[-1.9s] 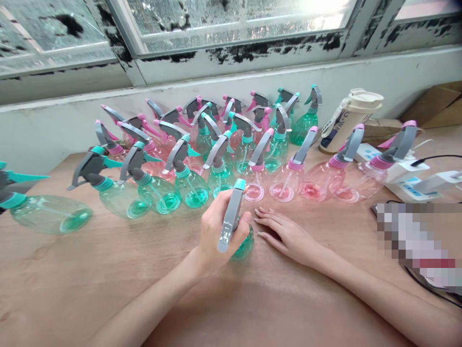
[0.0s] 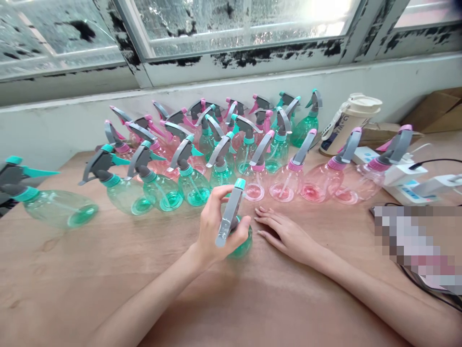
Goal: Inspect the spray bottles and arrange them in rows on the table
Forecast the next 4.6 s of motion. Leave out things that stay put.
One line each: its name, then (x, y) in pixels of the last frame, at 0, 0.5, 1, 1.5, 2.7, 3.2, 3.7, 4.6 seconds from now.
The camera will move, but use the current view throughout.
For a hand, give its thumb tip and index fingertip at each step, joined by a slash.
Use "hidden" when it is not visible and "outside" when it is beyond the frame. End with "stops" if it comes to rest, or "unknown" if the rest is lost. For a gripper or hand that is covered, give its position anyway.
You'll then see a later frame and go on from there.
green spray bottle with grey trigger head: (237, 230) (196, 240) (135, 222) (92, 209) (83, 201) stops
pale green spray bottle with grey trigger head: (123, 190) (123, 190) (123, 190) (123, 190) (125, 205) (161, 258) (236, 241) (221, 220)
left hand: (244, 216)/(240, 194) (196, 226)/(198, 218) unknown

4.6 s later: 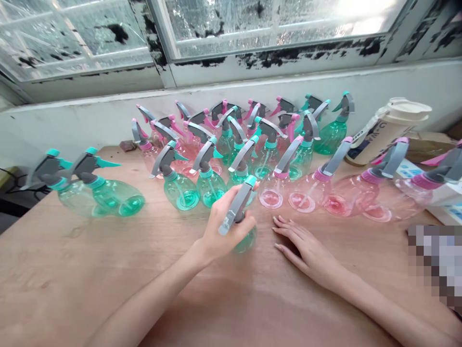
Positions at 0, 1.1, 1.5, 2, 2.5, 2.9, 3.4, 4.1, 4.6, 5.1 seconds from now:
left hand: (248, 213)/(258, 189) (252, 210)/(258, 204) (248, 214)/(255, 201) (248, 219)/(263, 200) (247, 216)/(256, 213) (250, 216)/(258, 200) (250, 216)/(258, 198) (256, 211)/(257, 215) (252, 218)/(260, 203) (251, 217)/(259, 205)

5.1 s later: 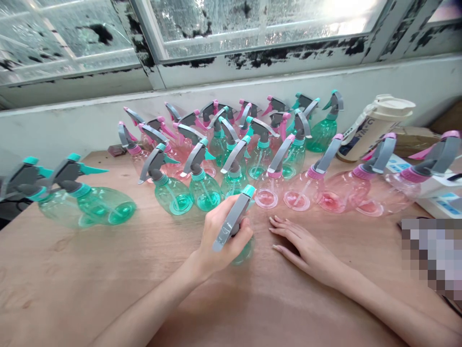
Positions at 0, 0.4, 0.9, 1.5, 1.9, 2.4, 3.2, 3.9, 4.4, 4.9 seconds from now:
pale green spray bottle with grey trigger head: (239, 236) (240, 238) (240, 237) (240, 237) (242, 238) (238, 234) (134, 212) (141, 200) (136, 194) (136, 194)
green spray bottle with grey trigger head: (170, 190) (170, 190) (170, 190) (170, 190) (170, 190) (170, 190) (170, 190) (170, 190) (170, 194) (161, 222)
left hand: (246, 220)/(253, 207) (247, 220)/(252, 216) (248, 222)/(253, 204) (247, 222)/(254, 205) (259, 223)/(255, 216) (248, 228)/(246, 217) (131, 200)/(128, 196) (130, 193)/(125, 185) (162, 201)/(150, 189) (163, 223)/(148, 214)

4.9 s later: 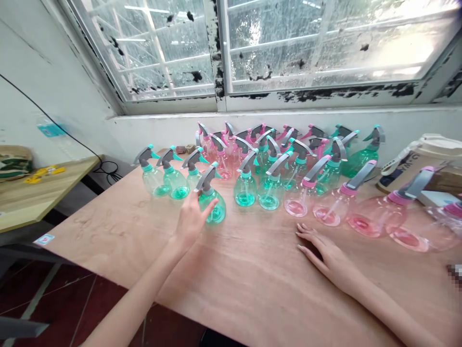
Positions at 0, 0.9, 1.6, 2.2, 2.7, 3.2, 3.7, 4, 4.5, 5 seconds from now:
green spray bottle with grey trigger head: (211, 200) (274, 230) (277, 228) (280, 229) (275, 221) (277, 227) stops
left hand: (216, 199)/(206, 191) (288, 234)/(281, 193) (291, 222)/(298, 202) (295, 219)/(302, 203) (295, 213)/(297, 196) (289, 219)/(303, 206) (290, 218)/(305, 209) (301, 217)/(297, 212) (295, 219)/(305, 207) (290, 219)/(304, 205)

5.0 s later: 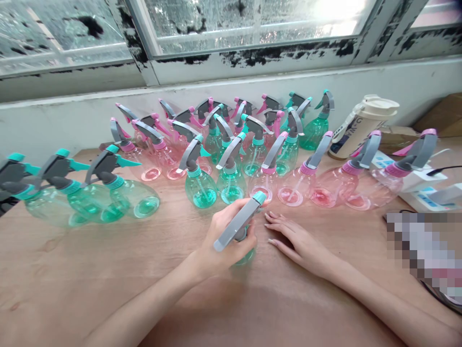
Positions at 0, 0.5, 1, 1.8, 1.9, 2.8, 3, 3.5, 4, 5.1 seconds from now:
green spray bottle with grey trigger head: (242, 236) (242, 241) (243, 237) (242, 241) (241, 242) (241, 240) (241, 241) (242, 239) (244, 238) (166, 192)
left hand: (252, 228)/(265, 208) (265, 229)/(260, 227) (252, 228)/(264, 212) (248, 232)/(265, 222) (247, 232)/(262, 228) (249, 231)/(262, 216) (249, 232)/(262, 218) (252, 229)/(263, 216) (255, 234)/(255, 217) (168, 175)/(165, 175)

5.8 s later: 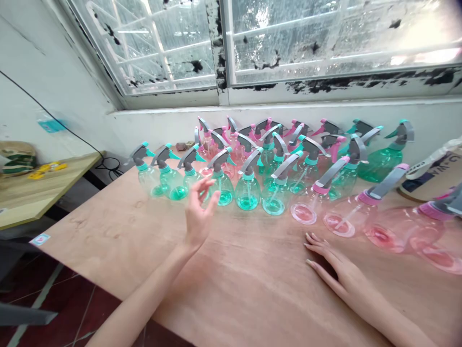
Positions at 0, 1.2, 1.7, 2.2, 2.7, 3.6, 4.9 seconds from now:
green spray bottle with grey trigger head: (248, 187) (275, 236) (282, 239) (279, 225) stops
left hand: (219, 192)/(210, 179) (287, 252)/(273, 220) (304, 237)/(306, 203) (290, 218)/(303, 197) (291, 219)/(298, 213) (290, 218)/(301, 198) (290, 217)/(297, 202)

